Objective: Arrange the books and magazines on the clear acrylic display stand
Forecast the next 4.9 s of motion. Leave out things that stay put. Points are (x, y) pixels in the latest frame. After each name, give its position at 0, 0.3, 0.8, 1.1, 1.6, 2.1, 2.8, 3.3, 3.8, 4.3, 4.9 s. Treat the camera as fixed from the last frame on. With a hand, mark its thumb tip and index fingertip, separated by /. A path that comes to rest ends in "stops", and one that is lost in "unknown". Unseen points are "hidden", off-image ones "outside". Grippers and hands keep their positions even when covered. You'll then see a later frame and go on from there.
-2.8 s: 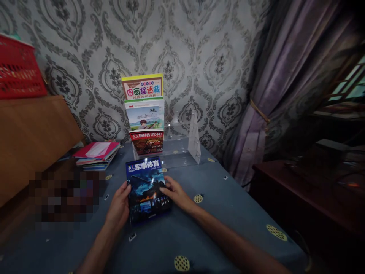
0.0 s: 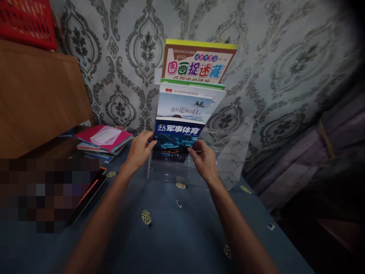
left hand: (155, 141)/(157, 140) (156, 140)/(158, 137) (156, 140)/(157, 135) (157, 136)/(156, 138) (158, 138)/(157, 135) (156, 137)/(158, 137) (160, 137)/(158, 135) (160, 135)/(159, 134) (160, 135)/(160, 133) (160, 135)/(160, 133) (159, 135)/(158, 131)
right hand: (188, 147)/(188, 144) (189, 146)/(189, 144) (190, 147)/(189, 142) (191, 147)/(188, 142) (193, 147)/(189, 141) (193, 147)/(188, 141) (195, 147)/(191, 142) (195, 145)/(189, 139) (196, 147)/(190, 144) stops

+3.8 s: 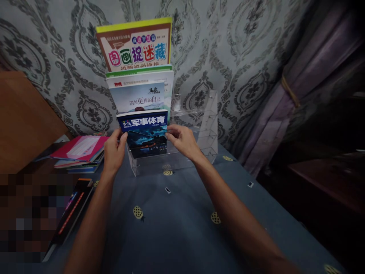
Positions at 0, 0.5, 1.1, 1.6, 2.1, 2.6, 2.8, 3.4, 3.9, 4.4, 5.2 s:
red and black book with golden landmark cover: (51, 209) (51, 209) (51, 209) (51, 209) (39, 231) (38, 263) (39, 248) (151, 249) (157, 259) (159, 260) outside
left hand: (127, 133)/(129, 131) (127, 133)/(129, 130) (124, 133)/(127, 129) (106, 161)/(98, 153) (86, 215)/(70, 203) (102, 231)/(104, 210) (56, 261)/(66, 230) outside/(189, 248) (132, 222)/(140, 206) (136, 224)/(141, 207) outside
right hand: (166, 135)/(161, 132) (167, 135)/(162, 133) (165, 136)/(161, 133) (168, 136)/(173, 141) (135, 199)/(136, 197) (142, 234)/(135, 224) (145, 238)/(136, 229) (167, 193)/(162, 187) (157, 217)/(148, 208) (182, 244)/(171, 215) outside

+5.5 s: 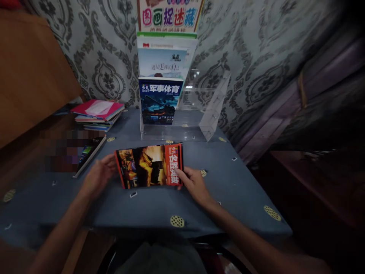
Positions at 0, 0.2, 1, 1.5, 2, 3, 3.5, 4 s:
red and black book with golden landmark cover: (151, 166) (152, 168) (154, 166) (152, 176) (161, 182) (160, 182) (159, 185) (157, 166)
left hand: (102, 157)/(122, 157) (129, 155)/(128, 151) (138, 159)/(139, 148) (132, 172)/(129, 174) (142, 169)/(144, 163) (170, 213)/(173, 193) (142, 177)/(138, 164) unknown
right hand: (173, 167)/(175, 181) (170, 166)/(178, 178) (167, 170)/(169, 156) (173, 171)/(164, 166) (146, 167)/(141, 156) (171, 208)/(173, 184) (169, 185)/(169, 170) (167, 155)/(164, 149)

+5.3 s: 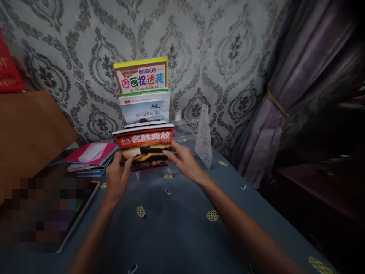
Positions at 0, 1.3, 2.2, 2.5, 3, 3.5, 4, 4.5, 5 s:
red and black book with golden landmark cover: (146, 151) (156, 181) (152, 142) (153, 142) (153, 140) (152, 141) (149, 143) stops
left hand: (131, 158)/(130, 160) (142, 187)/(143, 183) (133, 146)/(133, 143) unknown
right hand: (163, 150)/(159, 148) (173, 178)/(181, 183) (172, 138)/(164, 133) (171, 138)/(163, 134) (169, 138)/(163, 130) (169, 139)/(162, 131) (166, 145)/(161, 136) stops

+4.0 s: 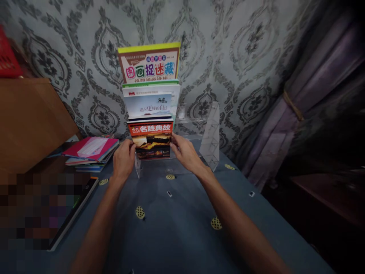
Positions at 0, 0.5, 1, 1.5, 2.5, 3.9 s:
left hand: (134, 144)/(136, 145) (134, 143)/(137, 143) (134, 141)/(135, 136) (134, 141)/(135, 140) (135, 142)/(134, 139) (160, 126)/(157, 114)

